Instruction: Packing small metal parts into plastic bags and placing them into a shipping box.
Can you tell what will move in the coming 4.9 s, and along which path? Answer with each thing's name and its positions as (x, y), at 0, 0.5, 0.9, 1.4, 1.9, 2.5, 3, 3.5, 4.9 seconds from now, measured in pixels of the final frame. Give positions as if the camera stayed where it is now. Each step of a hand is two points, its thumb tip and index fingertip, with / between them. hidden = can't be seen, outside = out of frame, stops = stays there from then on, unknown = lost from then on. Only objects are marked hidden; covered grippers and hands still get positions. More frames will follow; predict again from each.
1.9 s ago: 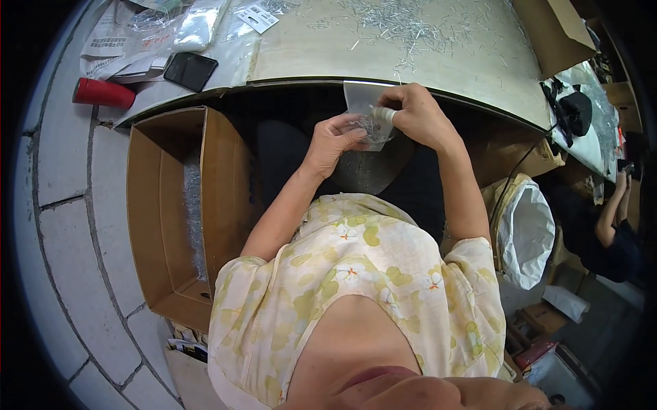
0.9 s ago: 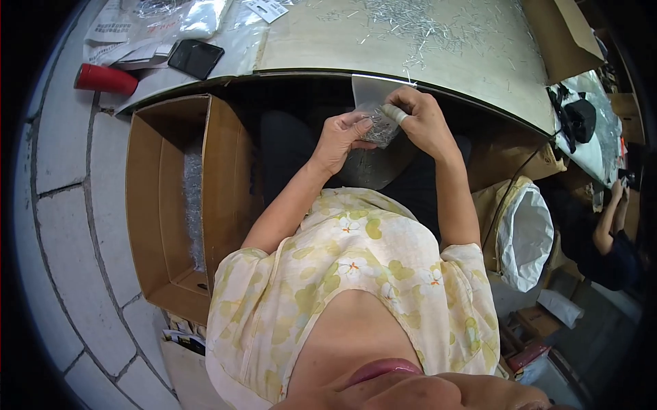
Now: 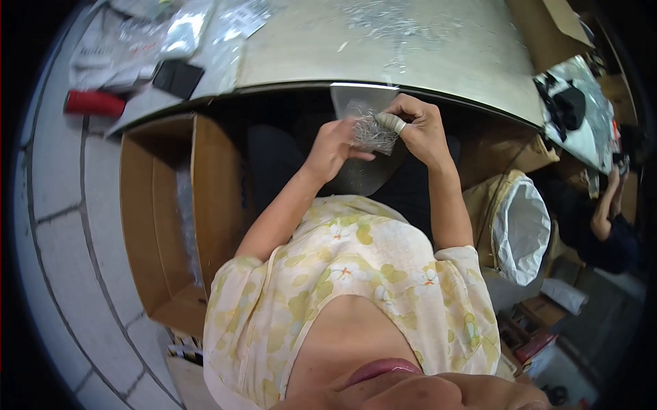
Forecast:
small clear plastic bag of metal pins: (374, 131) (489, 91) (510, 72) (524, 71) (529, 85) (529, 80) stops
small clear plastic bag of metal pins: hidden hidden hidden hidden hidden hidden (263, 62) (285, 89) (349, 168)
left hand: (343, 118)/(368, 125) (345, 136)/(363, 142) (360, 138)/(374, 142) (368, 144)/(378, 146) (362, 157)/(370, 157) (301, 120)/(307, 115) (280, 88)/(261, 66) (282, 84)/(284, 92) (345, 157)/(341, 144)
right hand: (382, 119)/(388, 115) (510, 90)/(512, 92) (527, 77)/(530, 75) (533, 73)/(535, 71) (545, 84)/(546, 90) (443, 56)/(439, 48) (383, 49)/(379, 31) (353, 77)/(355, 55) (436, 104)/(437, 97)

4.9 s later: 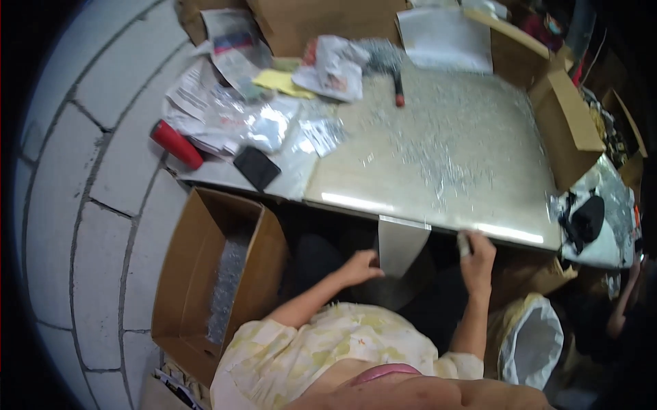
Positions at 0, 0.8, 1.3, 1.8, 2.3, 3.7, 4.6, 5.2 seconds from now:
left hand: (381, 272)/(380, 260) (385, 255)/(392, 253) (358, 241)/(377, 262) (379, 259)/(400, 261) (384, 285)/(395, 274) (392, 279)/(396, 271) (383, 285)/(393, 272) (388, 265)/(398, 270)
right hand: (463, 238)/(465, 231) (433, 190)/(432, 175) (403, 216)/(404, 199) (427, 264)/(425, 255) (384, 208)/(387, 186) (399, 251)/(394, 244) (392, 274)/(387, 264) (409, 271)/(408, 256)

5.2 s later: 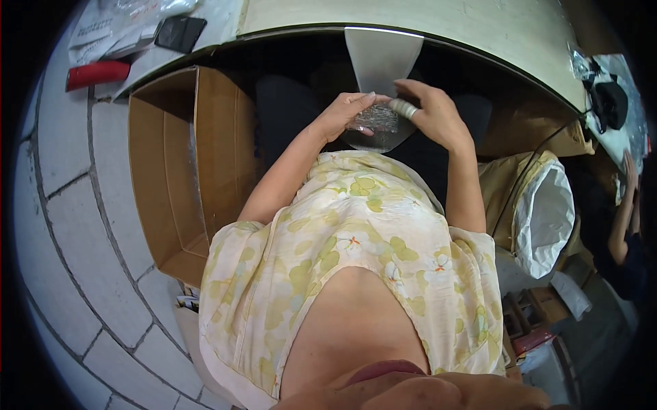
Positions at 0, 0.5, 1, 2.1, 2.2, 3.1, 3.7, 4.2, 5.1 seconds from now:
small clear plastic bag of metal pins: (375, 118) (396, 92) (387, 96) (574, 78) (587, 79) (580, 72) stops
small clear plastic bag of metal pins: hidden hidden hidden hidden hidden hidden outside (259, 1) (301, 25)
left hand: (374, 95)/(388, 102) (386, 102)/(389, 80) (382, 104)/(387, 87) (378, 103)/(386, 101) (386, 109)/(395, 105) (296, 43)/(299, 34) (266, 16)/(251, 4) (266, 15)/(265, 8) (282, 17)/(285, 25)
right hand: (403, 102)/(400, 83) (407, 89)/(411, 72) (411, 79)/(411, 76) (579, 84)/(581, 83) (588, 91)/(592, 86) outside outside outside (388, 3)/outside

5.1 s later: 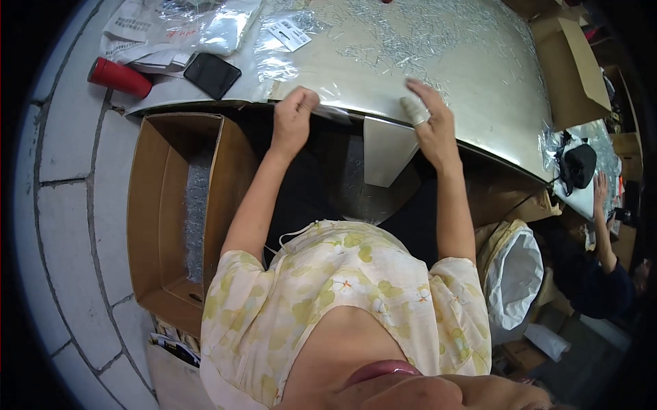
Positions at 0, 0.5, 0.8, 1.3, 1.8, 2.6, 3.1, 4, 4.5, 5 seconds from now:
small clear plastic bag of metal pins: (327, 106) (361, 184) (363, 207) (374, 195) stops
left hand: (314, 94)/(314, 102) (363, 171)/(363, 169) (353, 206)/(350, 202) (367, 169)/(366, 150) (332, 149)/(364, 175) (371, 207)/(383, 185) (359, 187)/(381, 178) (374, 202)/(381, 185) (371, 203)/(380, 185) (366, 204)/(381, 187)
right hand: (405, 102)/(409, 82) (378, 174)/(377, 157) (377, 212)/(376, 208) (418, 80)/(437, 58) (409, 121)/(414, 105) (367, 81)/(363, 59) (421, 162)/(411, 146) (356, 66)/(350, 49) (429, 91)/(430, 75) (410, 149)/(402, 127)

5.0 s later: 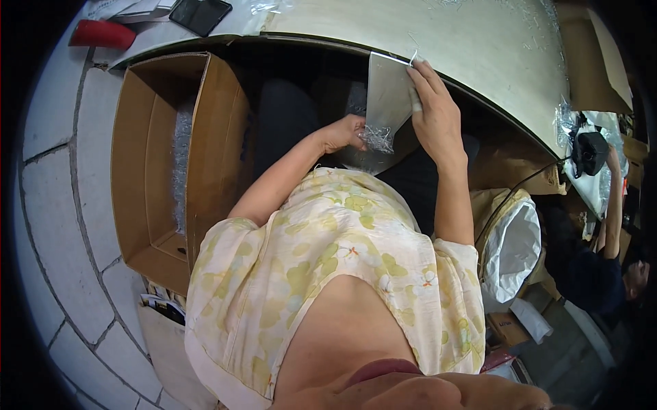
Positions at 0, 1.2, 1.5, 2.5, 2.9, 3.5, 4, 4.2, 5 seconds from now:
small clear plastic bag of metal pins: (377, 138) (382, 132) (378, 124) (453, 87) (367, 87) (361, 88) (357, 90) (353, 92) (343, 86)
left hand: (365, 151)/(382, 133) (377, 119)/(390, 107) (379, 136)/(382, 111) (381, 90)/(401, 90) (357, 76)/(377, 71) (345, 77)/(373, 74) (348, 81)/(370, 79) (352, 84)/(370, 80) (335, 68)/(360, 63)
right hand: (420, 93)/(413, 68) (389, 136)/(393, 121) (390, 124)/(394, 117) (471, 84)/(471, 85) (428, 84)/(421, 76) (372, 101)/(374, 77) (375, 93)/(375, 71) (371, 99)/(372, 76) (379, 98)/(380, 75)

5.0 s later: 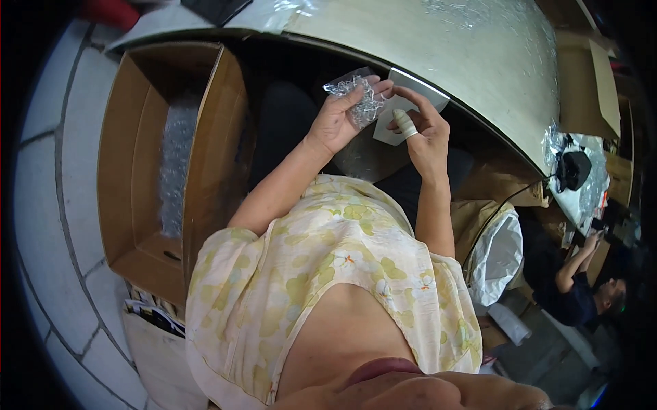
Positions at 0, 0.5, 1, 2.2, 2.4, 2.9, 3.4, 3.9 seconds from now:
small clear plastic bag of metal pins: (358, 98) (437, 52) (435, 44) (499, 50) (502, 52) (529, 54) (508, 68) (498, 69)
left hand: (353, 80)/(375, 77) (451, 25)/(450, 36) (458, 15)/(434, 15) (434, 50)/(441, 35) (436, 49)/(442, 37) (433, 47)/(438, 37) (432, 47)/(437, 37) (434, 34)/(435, 33)
right hand: (395, 115)/(396, 92) (435, 130)/(434, 118) (431, 120)/(430, 108) (518, 56)/(516, 56) (518, 57)/(514, 56) (542, 61)/(541, 57) (525, 71)/(523, 68) (514, 77)/(511, 74)

